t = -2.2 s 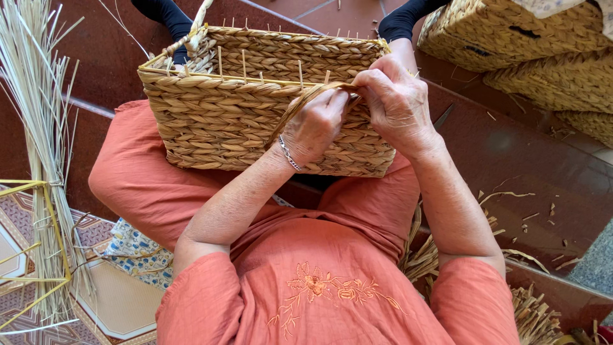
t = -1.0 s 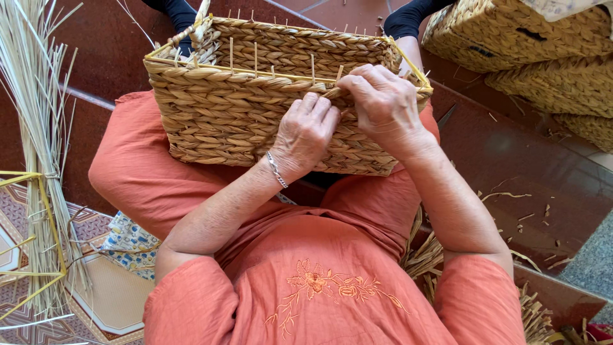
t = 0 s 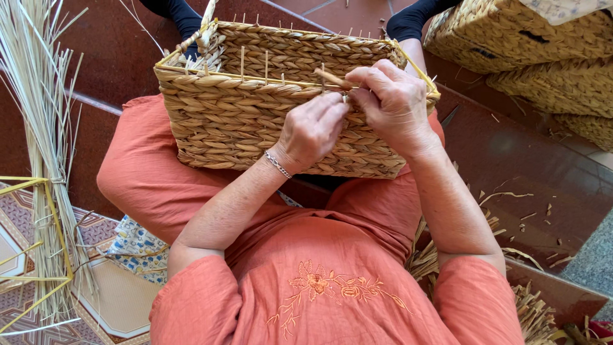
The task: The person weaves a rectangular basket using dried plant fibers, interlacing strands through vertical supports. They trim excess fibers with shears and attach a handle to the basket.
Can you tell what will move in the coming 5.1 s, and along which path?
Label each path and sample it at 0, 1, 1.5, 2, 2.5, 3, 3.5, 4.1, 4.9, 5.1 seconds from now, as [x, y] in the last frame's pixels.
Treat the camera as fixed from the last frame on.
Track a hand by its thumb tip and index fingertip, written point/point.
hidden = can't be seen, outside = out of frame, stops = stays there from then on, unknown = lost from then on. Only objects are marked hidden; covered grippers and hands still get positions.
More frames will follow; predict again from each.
dried fiber strand: [333, 80] [322, 92] [289, 70] [300, 103] [304, 89] [308, 105] [301, 99] [324, 97] [327, 103] [325, 105]
left hand: [342, 111]/[345, 99] [318, 119]/[311, 107] [313, 111]/[316, 95] [328, 97]/[328, 90] [310, 105]/[295, 68] [293, 118]/[286, 126] [265, 102]/[265, 93] [319, 109]/[318, 103] [328, 98]/[326, 97] [326, 103]/[324, 99]
right hand: [353, 88]/[353, 80] [344, 81]/[337, 76] [338, 90]/[335, 81] [341, 84]/[336, 80] [332, 92]/[332, 88] [331, 83]/[341, 82] [336, 100]/[334, 91] [331, 93]/[332, 88] [338, 113]/[330, 100] [336, 111]/[328, 100]

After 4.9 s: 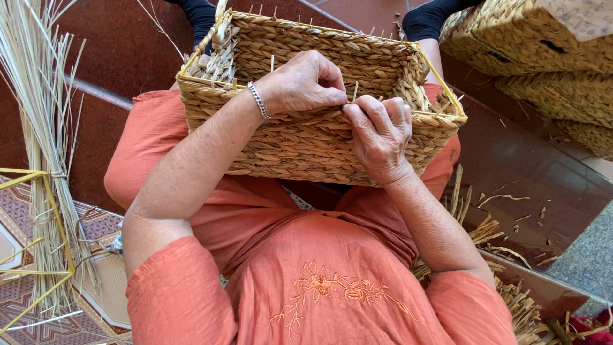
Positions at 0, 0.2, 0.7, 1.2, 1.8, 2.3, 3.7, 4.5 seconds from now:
dried fiber strand: [343, 105] [340, 107] [321, 112] [306, 113] [297, 120] [300, 110] [323, 104] [318, 113]
left hand: [344, 100]/[341, 97] [342, 104]/[339, 100] [343, 92]/[347, 95] [348, 105]/[351, 103] [339, 105]/[336, 106] [320, 62]/[316, 55] [307, 128]/[314, 108] [294, 63]/[307, 56]
right hand: [354, 117]/[348, 104] [352, 114]/[347, 103] [357, 120]/[345, 101] [353, 118]/[341, 98] [362, 106]/[365, 85] [363, 97]/[370, 74] [328, 121]/[326, 109] [330, 121]/[323, 100]

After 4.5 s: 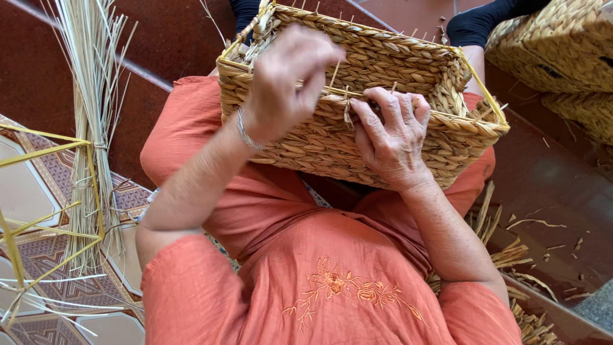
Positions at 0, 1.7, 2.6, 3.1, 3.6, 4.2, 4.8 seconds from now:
rectangular woven basket: [356, 99] [340, 100] [349, 74] [322, 54] [331, 65] [380, 92] [380, 95]
black-handled shears: [497, 141] [497, 141] [497, 141] [497, 141] [457, 154] [495, 169] [459, 125]
left hand: [330, 60]/[343, 53] outside [273, 22]/outside outside outside [442, 75]/[469, 59] [433, 42]/[434, 40]
right hand: [359, 122]/[354, 100] [484, 133]/[517, 121] [474, 78]/[480, 53] [512, 133]/[502, 128] [445, 149]/[455, 150] [481, 158]/[514, 165] [451, 146]/[477, 119]

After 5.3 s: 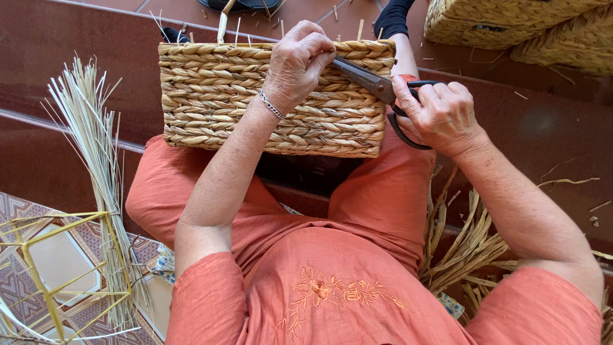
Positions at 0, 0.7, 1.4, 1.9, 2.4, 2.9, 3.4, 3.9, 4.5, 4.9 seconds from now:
rectangular woven basket: [275, 99] [267, 99] [267, 99] [267, 99] [267, 99] [267, 99] [267, 99] [233, 93] [236, 109] [237, 107]
black-handled shears: [385, 90] [444, 109] [411, 95] [462, 97] outside outside [436, 66] [381, 91] [383, 170] [373, 157]
dried fiber strand: hidden [452, 159] [414, 156] [411, 179] [318, 142] [457, 207] hidden hidden hidden hidden
left hand: [344, 41]/[342, 37] [320, 192]/[324, 171] [373, 191]/[371, 150] [379, 187]/[372, 184] [243, 146]/[234, 147] [418, 244]/[433, 219] [266, 153]/[248, 148] [215, 91]/[187, 73] [305, 175]/[263, 135] [318, 180]/[297, 144]
right hand: [390, 107]/[383, 70] [441, 129]/[451, 88] [417, 152]/[448, 88] [462, 122]/[483, 83] [587, 134]/outside [612, 194]/outside [410, 55]/[439, 14] [379, 91]/[385, 63] [392, 187]/[388, 159] [374, 168]/[374, 142]

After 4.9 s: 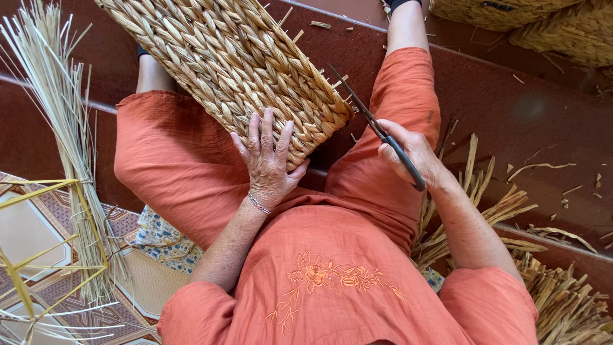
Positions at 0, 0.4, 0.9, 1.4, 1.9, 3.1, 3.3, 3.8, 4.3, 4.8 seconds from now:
rectangular woven basket: [235, 67] [233, 67] [232, 68] [230, 64] [241, 67] [239, 66] [243, 63] [248, 61] [249, 58] [253, 57]
black-handled shears: [379, 130] [377, 127] [370, 116] [368, 89] [343, 72] [341, 48] [327, 37] [300, 9] [299, 9] outside
left hand: [312, 155]/[294, 115] [311, 155]/[294, 116] [313, 156]/[296, 118] [311, 161]/[295, 125] [318, 165]/[303, 129] [323, 167]/[311, 131] [324, 167]/[313, 132] [327, 170]/[316, 131] stops
right hand: [373, 143]/[372, 118] [367, 140]/[374, 125] [361, 128]/[364, 104] [364, 101]/[360, 79] [329, 77]/[333, 63] [330, 52]/[330, 45] [318, 33]/[316, 26] [286, 6]/[292, 14] [287, 11]/[294, 14] outside/[286, 6]

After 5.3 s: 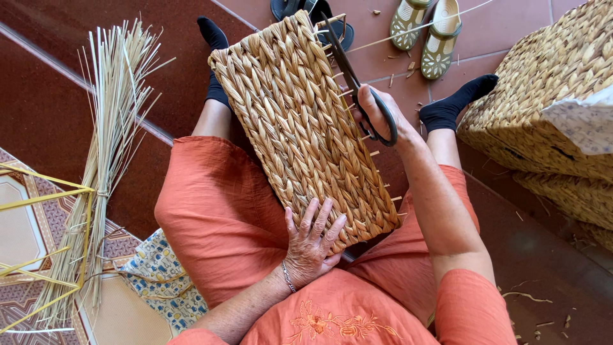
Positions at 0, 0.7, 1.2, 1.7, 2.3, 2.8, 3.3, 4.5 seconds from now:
rectangular woven basket: [305, 132] [307, 135] [316, 137] [289, 96] [297, 116] [301, 116] [298, 121] [262, 127]
black-handled shears: [353, 84] [359, 75] [374, 75] [409, 147] [421, 194] [415, 185] [471, 208] [484, 203]
left hand: [343, 252]/[345, 216] [301, 177]/[259, 137] [270, 44]/[243, 26] [268, 133]/[220, 100] [304, 209]/[269, 204] [305, 210]/[271, 202] [335, 214]/[335, 183] [297, 179]/[277, 120]
right hand: [355, 73]/[344, 100] [336, 74]/[340, 68] [337, 95]/[349, 50] [375, 164]/[397, 131] [417, 214]/[420, 179] [415, 200]/[405, 179] [462, 225]/[454, 190] [465, 193]/[483, 189]

